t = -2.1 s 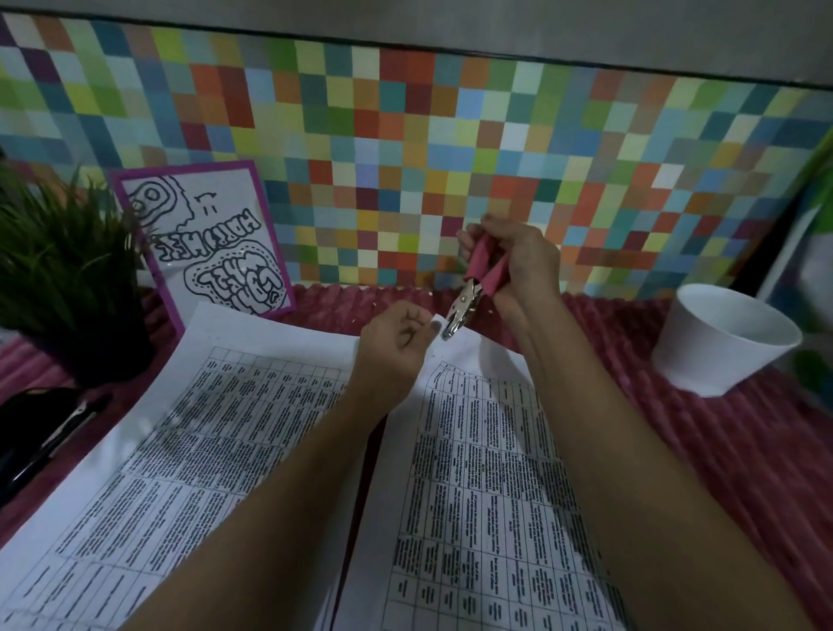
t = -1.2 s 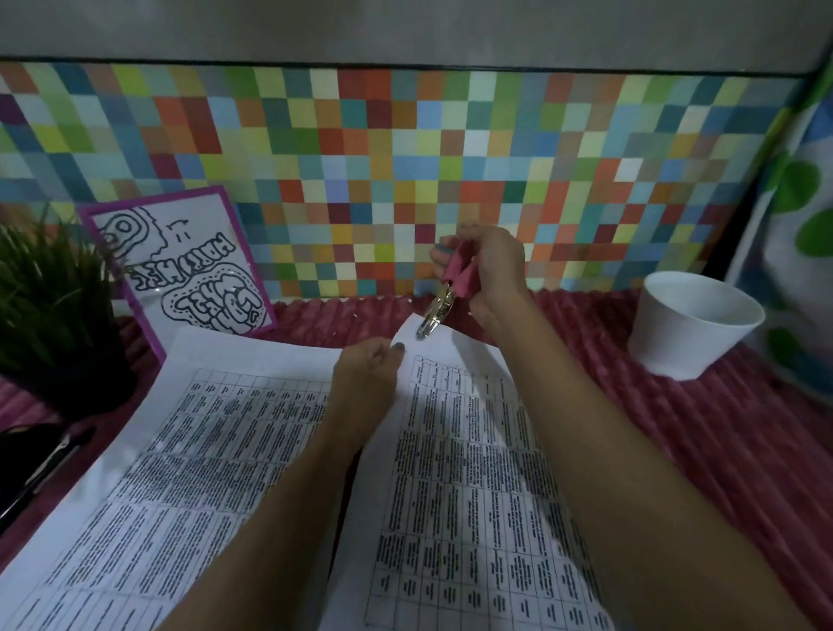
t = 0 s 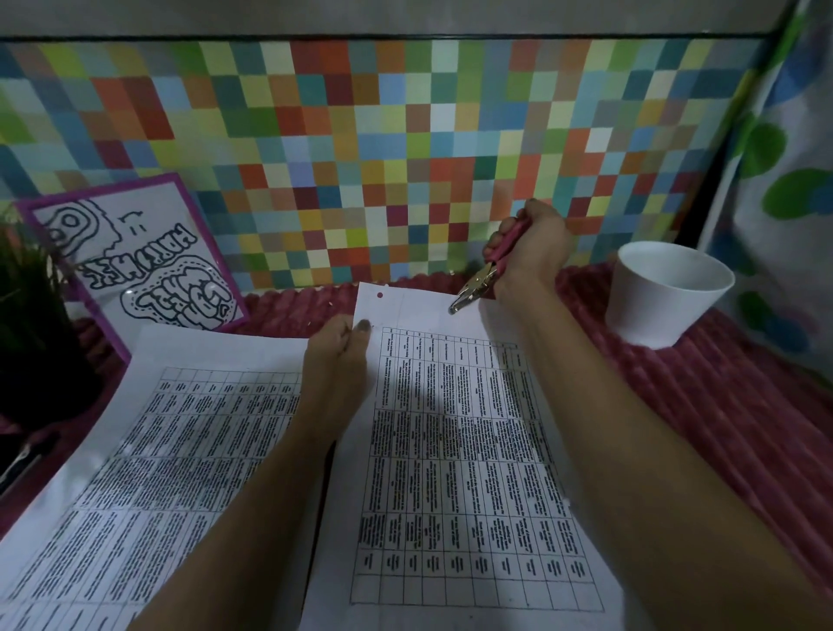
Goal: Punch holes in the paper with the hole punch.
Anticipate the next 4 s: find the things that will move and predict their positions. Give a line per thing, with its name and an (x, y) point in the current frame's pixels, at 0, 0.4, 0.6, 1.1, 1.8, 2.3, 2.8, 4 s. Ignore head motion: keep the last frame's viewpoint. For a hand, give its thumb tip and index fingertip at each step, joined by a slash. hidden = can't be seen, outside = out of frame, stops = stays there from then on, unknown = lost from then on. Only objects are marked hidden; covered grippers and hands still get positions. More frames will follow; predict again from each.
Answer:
pink-handled hole punch: (492, 268) (477, 262) (482, 259) (546, 266) (570, 265) (555, 260) (638, 320) (521, 36)
printed paper sheet: (453, 453) (452, 456) (452, 452) (454, 453) (457, 451) (454, 451) (462, 437) outside
left hand: (364, 323)/(361, 348) (426, 295)/(424, 269) (443, 295)/(448, 296) (440, 300)/(444, 309) (488, 292)/(489, 294) (488, 287)/(487, 294) (484, 263)/(486, 268) outside
right hand: (516, 215)/(513, 221) (478, 209)/(478, 206) (478, 203)/(475, 197) (531, 215)/(532, 214) (571, 221)/(571, 221) (554, 221)/(551, 202) (515, 284)/(512, 268) outside

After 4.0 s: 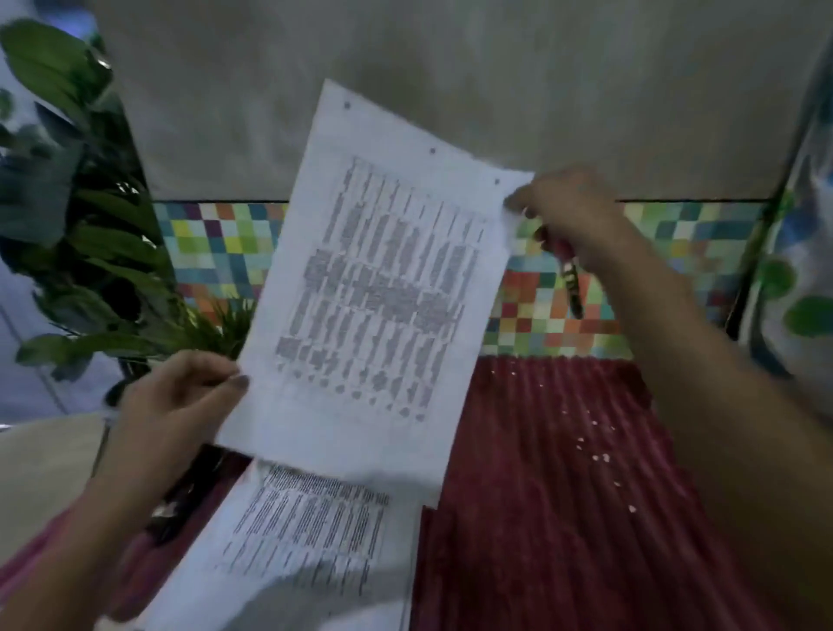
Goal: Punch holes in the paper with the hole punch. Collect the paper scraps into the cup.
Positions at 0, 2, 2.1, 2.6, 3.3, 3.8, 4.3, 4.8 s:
pink-handled hole punch: (568, 267) (470, 563) (470, 563) (470, 563) (470, 563) (470, 563) (470, 563) hidden
printed paper sheet: (377, 293) (356, 464) stops
left hand: (251, 372)/(243, 367) (495, 483)/(490, 455) (587, 460)/(594, 455) (614, 475)/(612, 482) (575, 427)/(575, 442) (575, 427)/(570, 435) (565, 423)/(559, 439) (584, 430)/(578, 434)
right hand: (504, 206)/(519, 204) (629, 487)/(623, 482) (632, 503)/(629, 495) (632, 513)/(623, 511) (612, 457)/(607, 459) (610, 454)/(605, 460) (589, 454)/(586, 456) (594, 446)/(599, 453)

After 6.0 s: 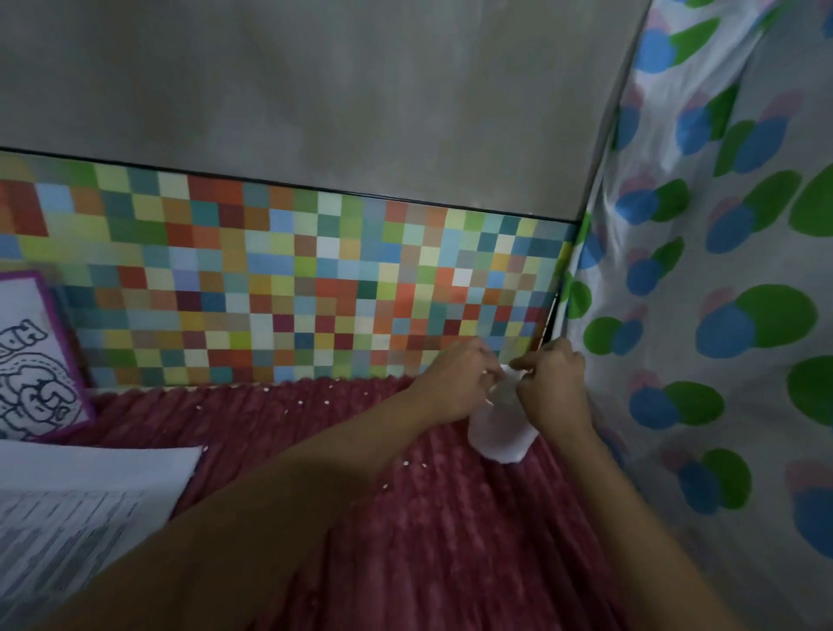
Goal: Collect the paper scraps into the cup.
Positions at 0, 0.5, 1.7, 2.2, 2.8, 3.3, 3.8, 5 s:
left hand: (487, 374)/(497, 381) (388, 475)/(384, 489) (383, 440)/(369, 452) (392, 478)/(367, 491) (377, 457)/(370, 468) (383, 463)/(375, 461) (348, 426)/(349, 425) (504, 362)/(492, 378)
right hand: (532, 377)/(514, 365) (407, 463)/(405, 461) (438, 456)/(430, 467) (402, 469)/(398, 470) (425, 464)/(420, 471) (437, 452)/(432, 465) (404, 441)/(401, 451) (521, 378)/(533, 386)

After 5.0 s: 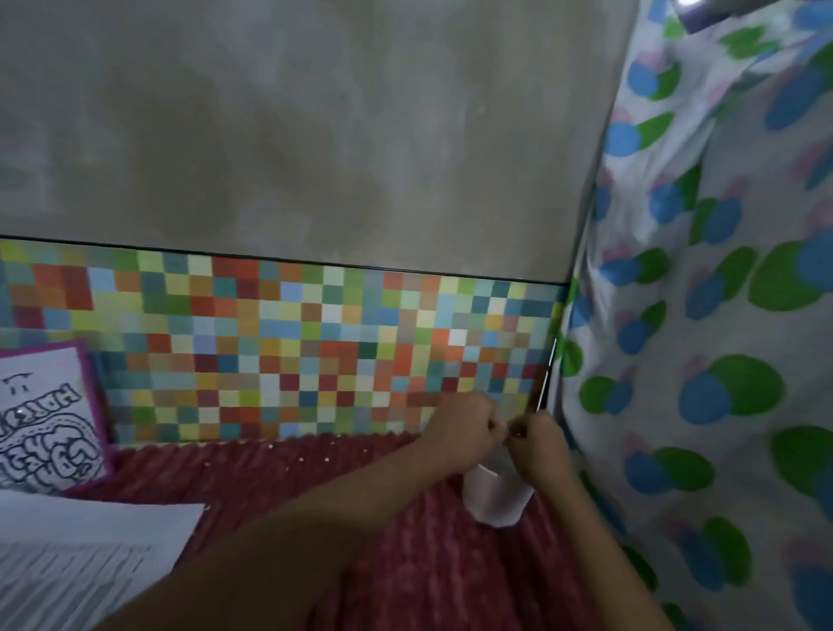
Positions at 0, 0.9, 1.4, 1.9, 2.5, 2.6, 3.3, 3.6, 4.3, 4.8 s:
left hand: (491, 424)/(478, 440) (487, 440)/(494, 439) (417, 440)/(415, 434) (215, 514)/(198, 523) (184, 488)/(169, 499) (189, 498)/(189, 513) (194, 450)/(180, 471) (205, 450)/(201, 459) (467, 400)/(459, 413) (496, 445)/(488, 451)
right hand: (512, 439)/(520, 449) (523, 445)/(508, 443) (479, 420)/(479, 397) (360, 481)/(358, 484) (368, 473)/(360, 480) (365, 469)/(355, 477) (333, 453)/(329, 461) (344, 441)/(337, 449) (511, 413)/(527, 423) (509, 444)/(519, 442)

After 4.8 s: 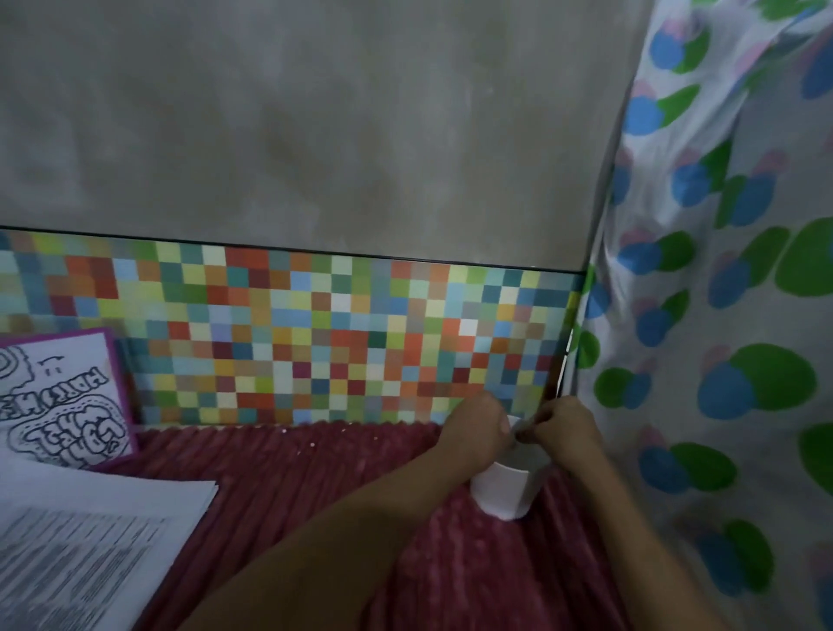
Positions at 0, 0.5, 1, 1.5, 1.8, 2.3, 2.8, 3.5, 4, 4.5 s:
left hand: (504, 436)/(496, 442) (296, 444)/(291, 461) (204, 512)/(180, 514) (195, 518)/(191, 525) (208, 465)/(192, 481) (181, 466)/(165, 477) (191, 435)/(185, 444) (269, 405)/(269, 412) (485, 431)/(481, 448) (489, 433)/(492, 447)
right hand: (517, 436)/(528, 435) (437, 406)/(427, 395) (302, 449)/(305, 449) (317, 434)/(312, 440) (305, 448)/(300, 452) (322, 435)/(312, 447) (283, 430)/(279, 445) (370, 362)/(370, 380) (524, 428)/(522, 436) (514, 435)/(517, 440)

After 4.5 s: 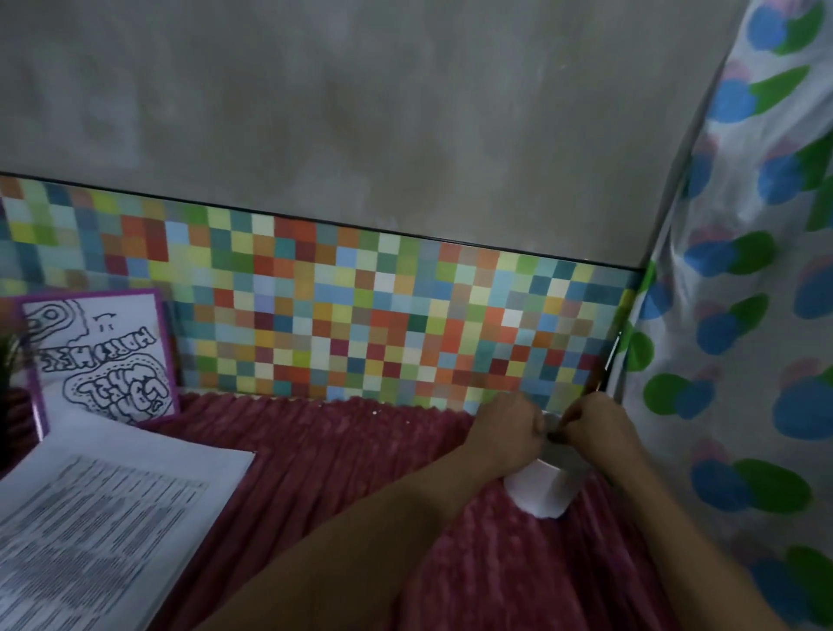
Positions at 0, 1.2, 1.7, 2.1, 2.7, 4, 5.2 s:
left hand: (530, 428)/(532, 443) (239, 474)/(246, 469) (298, 394)/(282, 413) (318, 396)/(314, 407) (244, 430)/(225, 437) (264, 436)/(250, 444) (536, 424)/(534, 432)
right hand: (556, 432)/(558, 439) (381, 411)/(372, 420) (389, 410)/(382, 422) (400, 401)/(394, 408) (405, 394)/(396, 391) (416, 419)/(415, 424) (583, 427)/(577, 425)

